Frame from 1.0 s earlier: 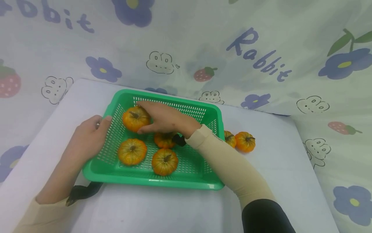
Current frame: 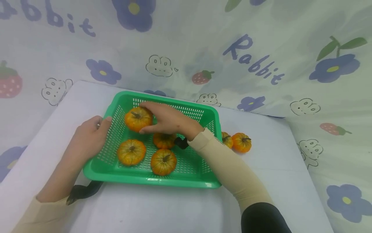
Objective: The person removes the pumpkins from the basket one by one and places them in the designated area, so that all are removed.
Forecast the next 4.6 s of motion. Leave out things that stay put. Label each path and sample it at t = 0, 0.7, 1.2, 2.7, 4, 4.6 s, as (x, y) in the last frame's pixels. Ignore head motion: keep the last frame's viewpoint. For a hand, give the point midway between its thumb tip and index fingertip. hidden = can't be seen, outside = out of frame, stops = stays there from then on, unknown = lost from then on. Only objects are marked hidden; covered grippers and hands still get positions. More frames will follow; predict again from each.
small orange pumpkin: (138, 120) (135, 122) (140, 121) (235, 149) (263, 144) (264, 145)
right hand: (134, 118) (131, 121) (137, 120) (235, 153) (265, 146) (266, 147)

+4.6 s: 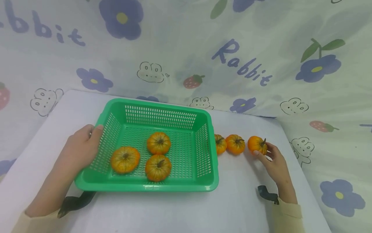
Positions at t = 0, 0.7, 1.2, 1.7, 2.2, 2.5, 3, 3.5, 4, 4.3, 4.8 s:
right hand: (259, 147) (254, 149) (253, 151) (256, 151) (254, 150) (254, 150) (255, 150) (253, 146) (227, 153) (211, 165) (185, 171)

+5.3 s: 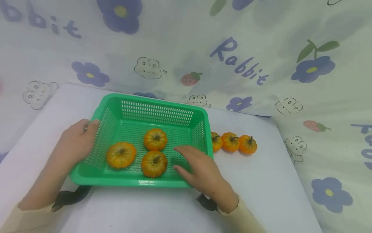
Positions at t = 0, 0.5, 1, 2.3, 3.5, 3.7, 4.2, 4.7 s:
small orange pumpkin: (154, 164) (154, 164) (153, 163) (145, 164) (142, 163) (141, 162) (139, 162) (138, 162)
right hand: (169, 160) (151, 162) (149, 159) (146, 165) (148, 162) (147, 161) (145, 161) (143, 161)

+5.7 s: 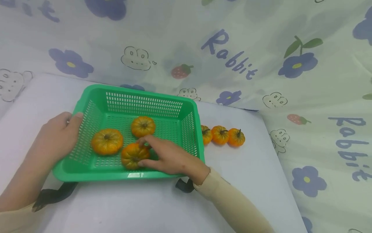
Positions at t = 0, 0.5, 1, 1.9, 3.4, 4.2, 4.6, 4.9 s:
small orange pumpkin: (135, 157) (135, 158) (137, 157) (141, 157) (143, 154) (147, 151) (165, 145) (189, 142)
right hand: (133, 156) (133, 157) (135, 157) (136, 153) (137, 149) (144, 148) (165, 144) (193, 139)

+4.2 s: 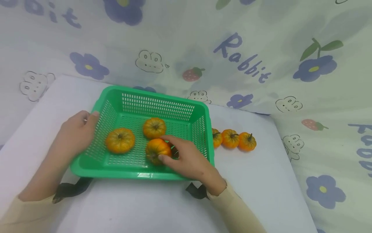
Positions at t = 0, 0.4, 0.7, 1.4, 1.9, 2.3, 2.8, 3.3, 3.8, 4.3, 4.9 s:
small orange pumpkin: (158, 151) (177, 146) (202, 144) (238, 150) (228, 156) (222, 158) (221, 159) stops
right hand: (156, 149) (176, 145) (204, 142) (240, 149) (229, 154) (221, 156) (220, 157) (219, 158) (220, 157) (224, 156) (228, 152)

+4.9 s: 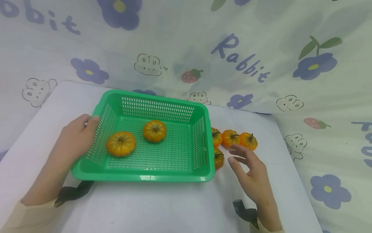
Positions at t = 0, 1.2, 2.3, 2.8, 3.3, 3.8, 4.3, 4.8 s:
right hand: (228, 152) (149, 116) (151, 136) (148, 134) (148, 137) (146, 137) (145, 137) (144, 135)

